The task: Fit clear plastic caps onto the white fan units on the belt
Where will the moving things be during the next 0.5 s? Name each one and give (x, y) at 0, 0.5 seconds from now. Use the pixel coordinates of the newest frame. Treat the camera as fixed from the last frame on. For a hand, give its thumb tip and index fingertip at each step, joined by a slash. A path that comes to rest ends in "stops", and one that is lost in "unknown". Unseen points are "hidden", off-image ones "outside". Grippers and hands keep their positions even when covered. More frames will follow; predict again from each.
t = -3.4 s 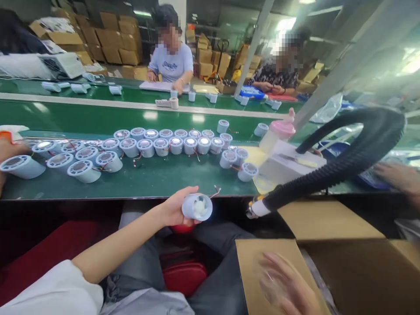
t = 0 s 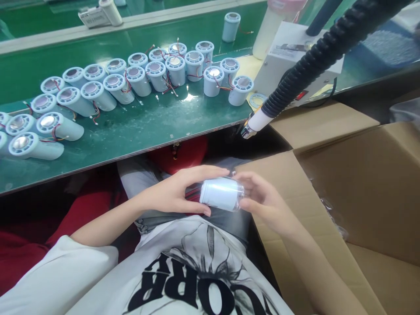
right hand: (236, 200)/(233, 181) (238, 182)/(230, 187)

